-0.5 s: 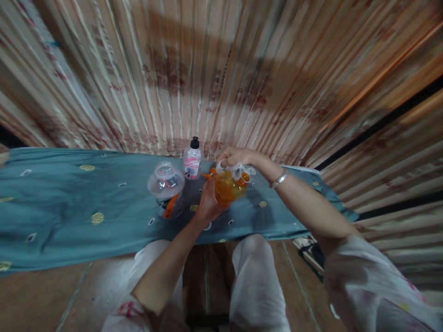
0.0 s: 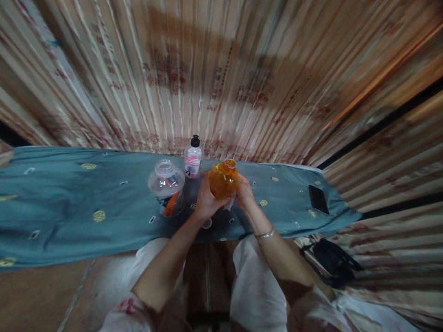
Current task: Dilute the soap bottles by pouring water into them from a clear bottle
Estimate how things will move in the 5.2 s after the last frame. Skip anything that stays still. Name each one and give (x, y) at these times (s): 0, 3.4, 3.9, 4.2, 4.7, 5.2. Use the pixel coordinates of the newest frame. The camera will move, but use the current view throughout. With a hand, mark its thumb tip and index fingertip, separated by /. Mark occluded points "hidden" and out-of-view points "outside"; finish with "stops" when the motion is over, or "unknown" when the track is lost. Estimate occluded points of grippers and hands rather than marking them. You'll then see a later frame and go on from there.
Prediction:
orange soap bottle: (222, 182) (227, 177) (226, 175) (230, 178) (234, 177) (234, 175)
white tissue: (230, 201) hidden (236, 174) (239, 174) (240, 183) (238, 183)
left hand: (230, 197)/(217, 173) (222, 194)/(218, 174) (224, 195)/(220, 177) (224, 195)/(222, 178) (227, 199)/(226, 178) (227, 197)/(226, 177)

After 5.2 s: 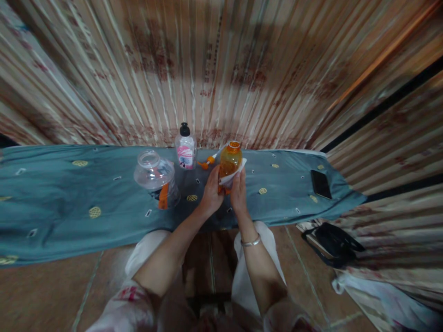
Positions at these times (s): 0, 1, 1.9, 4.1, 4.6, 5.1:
white tissue: (233, 172) (239, 175) (234, 189) (232, 196) stops
orange pump head with tube: (210, 160) (210, 160) (210, 160) (351, 100) (276, 94) (230, 137)
left hand: (223, 187)/(221, 166) (230, 178)/(222, 163) (229, 179)/(219, 163) (227, 183)/(217, 163) stops
right hand: (238, 173)/(240, 162) (240, 160)/(232, 163) (234, 191)/(232, 184) (344, 107)/(332, 103) (274, 105)/(267, 106) (225, 150)/(227, 150)

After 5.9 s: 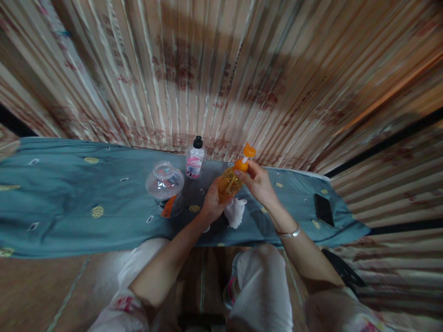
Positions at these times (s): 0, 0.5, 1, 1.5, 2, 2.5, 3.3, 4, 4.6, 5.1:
right hand: (233, 172)/(236, 168) (236, 174)/(241, 152) (241, 171)/(237, 164) (235, 171)/(241, 163) (240, 171)/(239, 160) (236, 175)/(243, 157) (237, 174)/(238, 157) (237, 175)/(242, 161) stops

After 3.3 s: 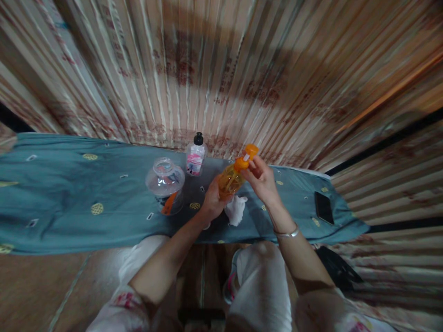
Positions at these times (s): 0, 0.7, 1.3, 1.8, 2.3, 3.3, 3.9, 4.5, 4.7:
right hand: (238, 171)/(239, 155) (238, 172)/(244, 158) (238, 171)/(243, 156) (238, 173)/(244, 157) (247, 173)/(253, 154) (240, 171)/(249, 156) stops

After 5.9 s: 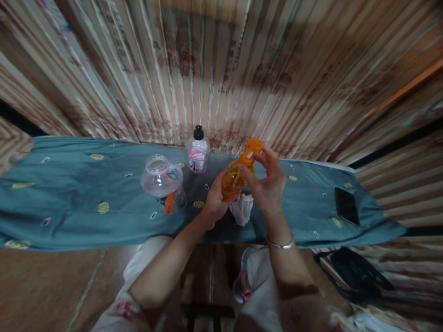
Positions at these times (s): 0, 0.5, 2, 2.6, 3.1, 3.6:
orange soap bottle: (233, 180) (233, 180) (233, 181) (233, 181) (235, 177) (243, 160)
orange pump head with tube: (249, 154) (249, 154) (249, 154) (248, 155) (253, 147) (264, 128)
right hand: (239, 167)/(258, 145) (239, 167)/(258, 145) (238, 164)/(244, 155) (235, 167)/(242, 156) (241, 156)/(244, 157) (251, 134)/(255, 134)

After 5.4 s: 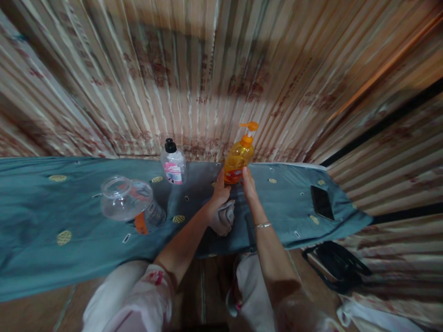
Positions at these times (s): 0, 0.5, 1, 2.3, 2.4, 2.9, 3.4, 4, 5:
pink-labelled soap bottle with black cap: (174, 164) (174, 164) (174, 164) (187, 168) (190, 175) (195, 191) (199, 196) stops
left hand: (229, 188)/(230, 170) (234, 192)/(228, 170) (220, 209)/(209, 187) (194, 207)/(172, 185) (196, 205)/(171, 182) (201, 205)/(180, 180) (200, 210)/(186, 185) (197, 214)/(184, 185) (197, 214)/(183, 186)

